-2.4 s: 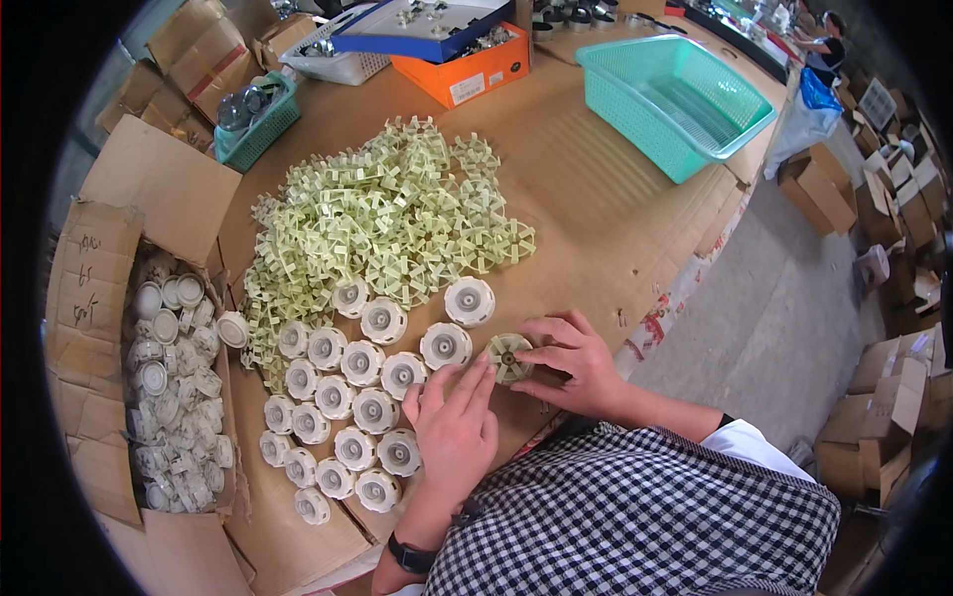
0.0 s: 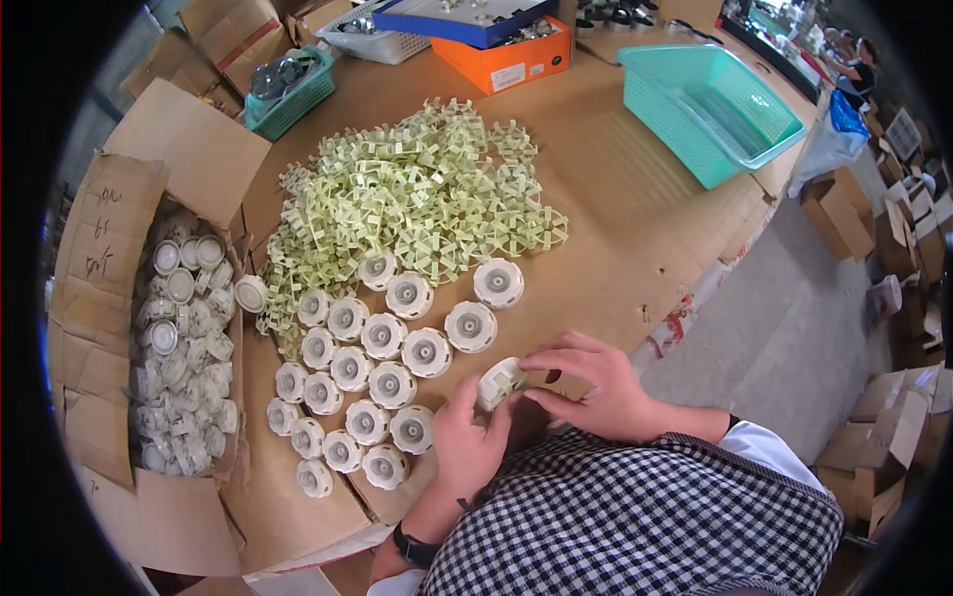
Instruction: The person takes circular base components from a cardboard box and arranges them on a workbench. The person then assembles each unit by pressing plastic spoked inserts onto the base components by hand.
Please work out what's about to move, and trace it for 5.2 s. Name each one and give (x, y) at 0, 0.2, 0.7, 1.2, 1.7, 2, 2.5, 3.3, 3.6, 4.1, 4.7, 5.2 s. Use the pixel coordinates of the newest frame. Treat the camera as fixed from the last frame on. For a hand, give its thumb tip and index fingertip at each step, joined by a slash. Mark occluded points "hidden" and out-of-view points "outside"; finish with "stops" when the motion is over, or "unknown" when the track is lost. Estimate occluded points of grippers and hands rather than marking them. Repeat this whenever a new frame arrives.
white circular base: (499, 383) (505, 387) (513, 400) (512, 392) (491, 379) stops
pale green spoked insert: (508, 387) (513, 391) (514, 401) (511, 392) (493, 381) (496, 381) (540, 295) (550, 291) (550, 291) (550, 291) (555, 302) (567, 308)
left hand: (507, 396)/(494, 389) (513, 400)/(496, 386) (531, 418)/(505, 358) (539, 417)/(498, 358) (503, 391)/(494, 372) (513, 393)/(492, 351) (520, 407)/(481, 351) (495, 396)/(484, 368) (482, 404)/(467, 377) (513, 434)/(519, 423) (534, 436)/(537, 428) (518, 430)/(520, 424)
right hand: (535, 393)/(527, 365) (534, 398)/(530, 368) (523, 404)/(528, 375) (516, 386)/(527, 374) (510, 386)/(518, 375) (513, 391)/(521, 378) (555, 317)/(562, 308) (523, 388)/(514, 363) (516, 383)/(503, 360) (501, 397)/(487, 372) (576, 321)/(577, 311) (593, 301)/(599, 291)

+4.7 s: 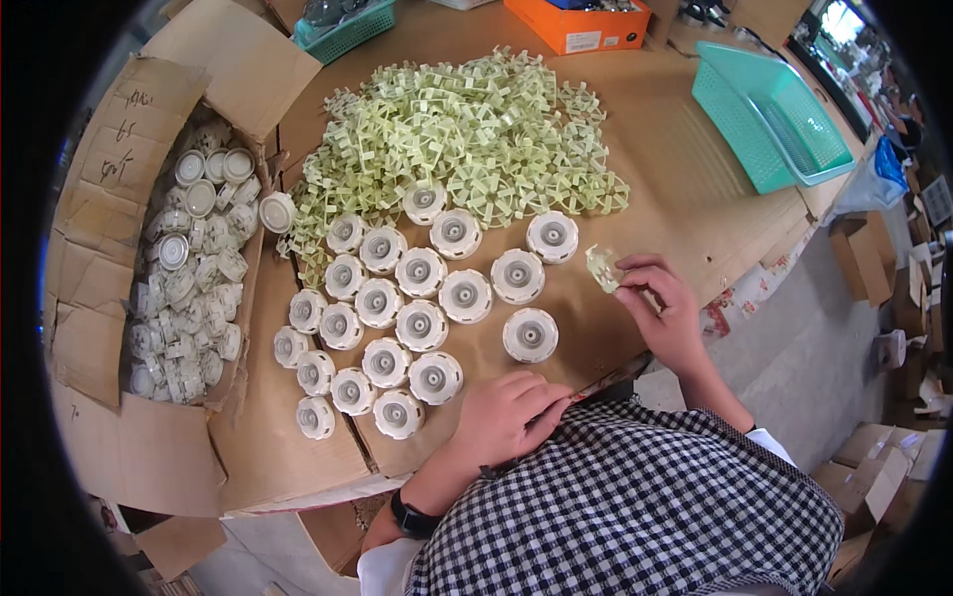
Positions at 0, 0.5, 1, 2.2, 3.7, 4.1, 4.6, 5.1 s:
white circular base: (530, 335) (530, 335) (530, 335) (528, 337) (681, 195) stops
pale green spoked insert: (603, 268) (613, 277) (602, 273) (528, 337) (682, 192) stops
white circular base: (517, 276) (517, 276) (517, 276) (517, 276) (529, 289) (548, 319) stops
pale green spoked insert: hidden hidden hidden hidden (616, 192) (630, 199) (556, 314) (555, 316)
left hand: (562, 402)/(569, 394) (548, 394)/(552, 387) (514, 370)/(516, 358) (499, 380)/(507, 352) (529, 319)/(509, 255) (536, 351)/(510, 290) (522, 368)/(525, 331) (520, 371)/(528, 337)
right hand: (621, 292)/(624, 282) (640, 275)/(646, 266) (617, 306)/(619, 270) (552, 365)/(543, 329) (616, 224)/(626, 187) (637, 235)/(651, 201) (564, 349)/(566, 306) (560, 361)/(564, 309)

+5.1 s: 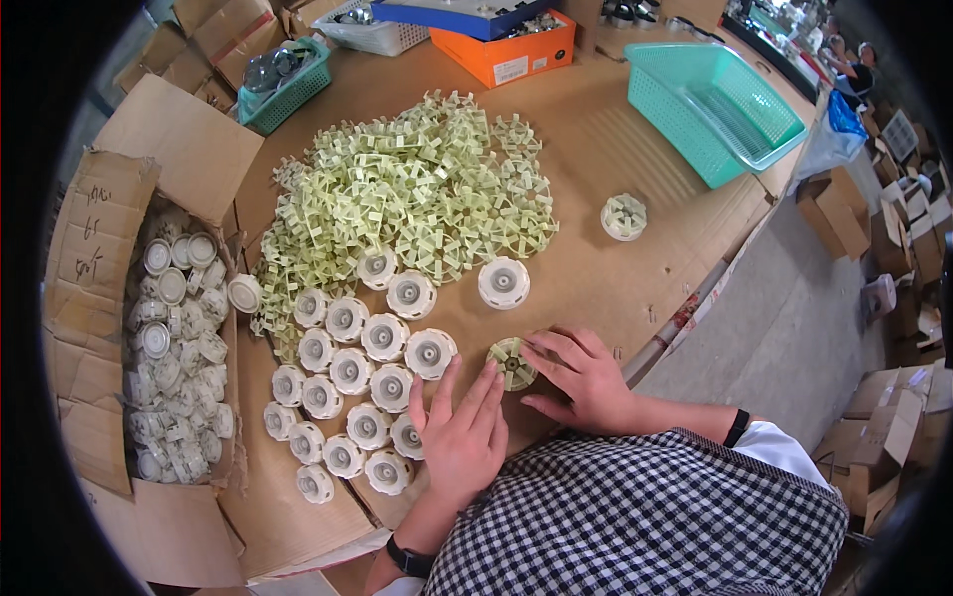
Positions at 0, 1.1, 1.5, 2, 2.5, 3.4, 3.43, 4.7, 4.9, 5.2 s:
white circular base: (512, 365) (614, 248) stops
pale green spoked insert: (512, 364) (616, 245) stops
white circular base: (503, 282) (502, 316) (512, 317) (518, 362) stops
pale green spoked insert: hidden hidden hidden (548, 248) (553, 276) (547, 309) (539, 334) (515, 361) stops
left hand: (495, 414)/(497, 382) (493, 383)/(470, 336) (523, 362)/(514, 306) (522, 392)/(524, 350) (518, 394)/(520, 351) (510, 398)/(488, 346) (506, 398)/(482, 347) (489, 417)/(499, 382) stops
right hand: (533, 398)/(526, 350) (511, 361)/(492, 310) (524, 264)/(512, 217) (551, 288)/(561, 257) (577, 294)/(598, 257) (561, 319)/(575, 272) (550, 348)/(557, 301) (525, 390)/(507, 346) (529, 403)/(509, 355) (534, 411)/(514, 347)

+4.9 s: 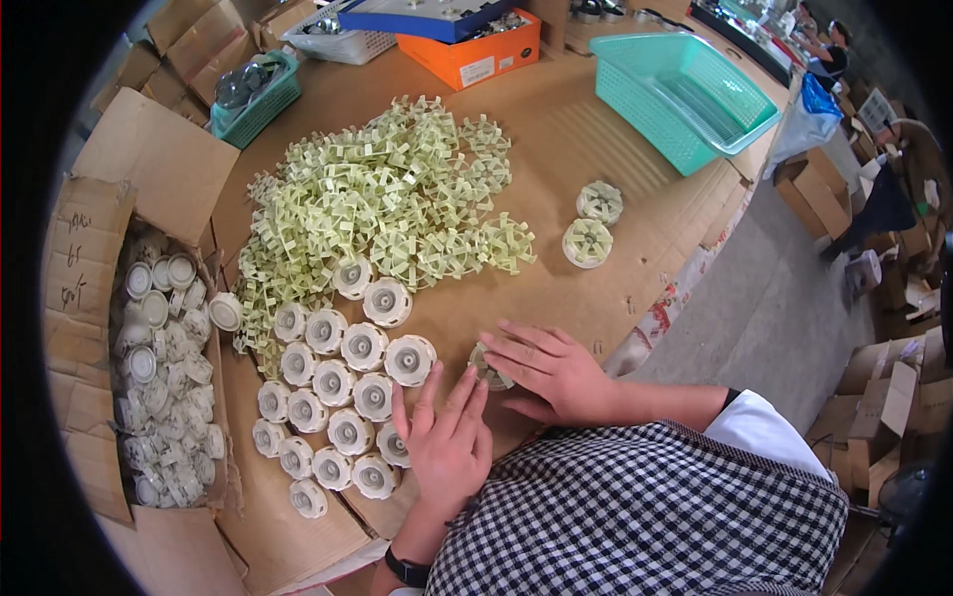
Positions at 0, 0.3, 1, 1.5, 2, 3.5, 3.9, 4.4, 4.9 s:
white circular base: (494, 365) (493, 364) (563, 264) stops
pale green spoked insert: (494, 364) (493, 363) (564, 261) stops
white circular base: (410, 359) (410, 359) (410, 361) (470, 374) stops
pale green spoked insert: hidden hidden hidden hidden (503, 242) (540, 315) (527, 315) (468, 376) (472, 374)
left hand: (475, 423)/(481, 386) (474, 422)/(479, 388) (435, 395)/(400, 354) (483, 405)/(475, 364) (481, 412)/(467, 368) (446, 442)/(456, 397) (458, 438)/(467, 385) (437, 452)/(438, 399) (458, 450)/(461, 397)
right hand: (513, 403)/(488, 357) (518, 412)/(492, 348) (538, 287)/(541, 244) (514, 284)/(509, 254) (532, 248)/(530, 223) (556, 350)/(549, 309) (548, 342)/(544, 308) (504, 400)/(482, 371) (507, 395)/(481, 366)

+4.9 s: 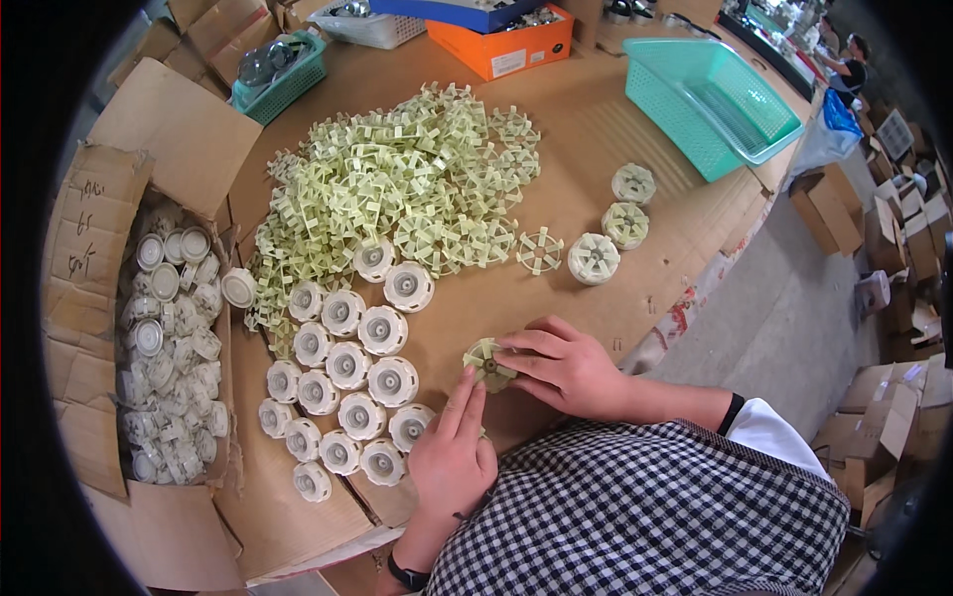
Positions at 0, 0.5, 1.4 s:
right hand: (523, 387)/(500, 357) (521, 385)/(501, 357) (489, 363)/(479, 348)

